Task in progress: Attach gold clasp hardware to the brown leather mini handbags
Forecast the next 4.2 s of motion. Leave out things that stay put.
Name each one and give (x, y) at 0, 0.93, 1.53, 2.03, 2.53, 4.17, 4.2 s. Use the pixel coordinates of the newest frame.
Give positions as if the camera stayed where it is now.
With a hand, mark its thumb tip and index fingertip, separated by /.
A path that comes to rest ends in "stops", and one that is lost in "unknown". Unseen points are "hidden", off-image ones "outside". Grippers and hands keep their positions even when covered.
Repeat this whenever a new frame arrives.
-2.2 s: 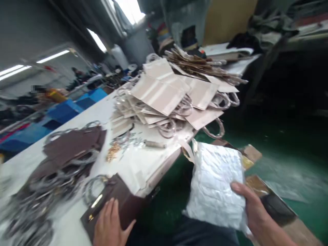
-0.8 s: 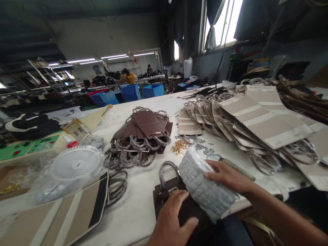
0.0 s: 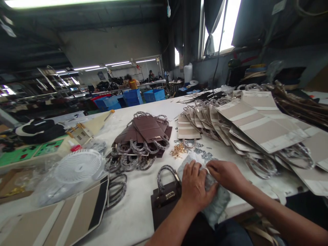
clear plastic bag of white-wrapped hardware: (208, 189) hidden hidden (199, 180) (206, 175) (201, 171) (202, 171)

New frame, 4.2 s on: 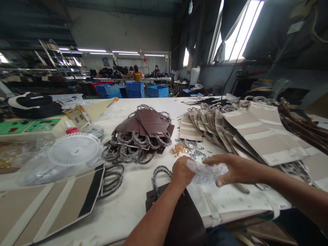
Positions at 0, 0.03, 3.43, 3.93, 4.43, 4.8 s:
clear plastic bag of white-wrapped hardware: (206, 172) (206, 172) (202, 157) (200, 164) (206, 158) (209, 159)
left hand: (195, 167)/(196, 166) (196, 167)/(195, 167) (195, 137)/(193, 142) (198, 140)/(195, 145) (183, 146)/(181, 145) (197, 149)/(194, 139)
right hand: (215, 184)/(202, 163) (214, 183)/(204, 166) (238, 227)/(242, 232) (208, 175)/(206, 173) (197, 167)/(193, 161) (219, 138)/(210, 140)

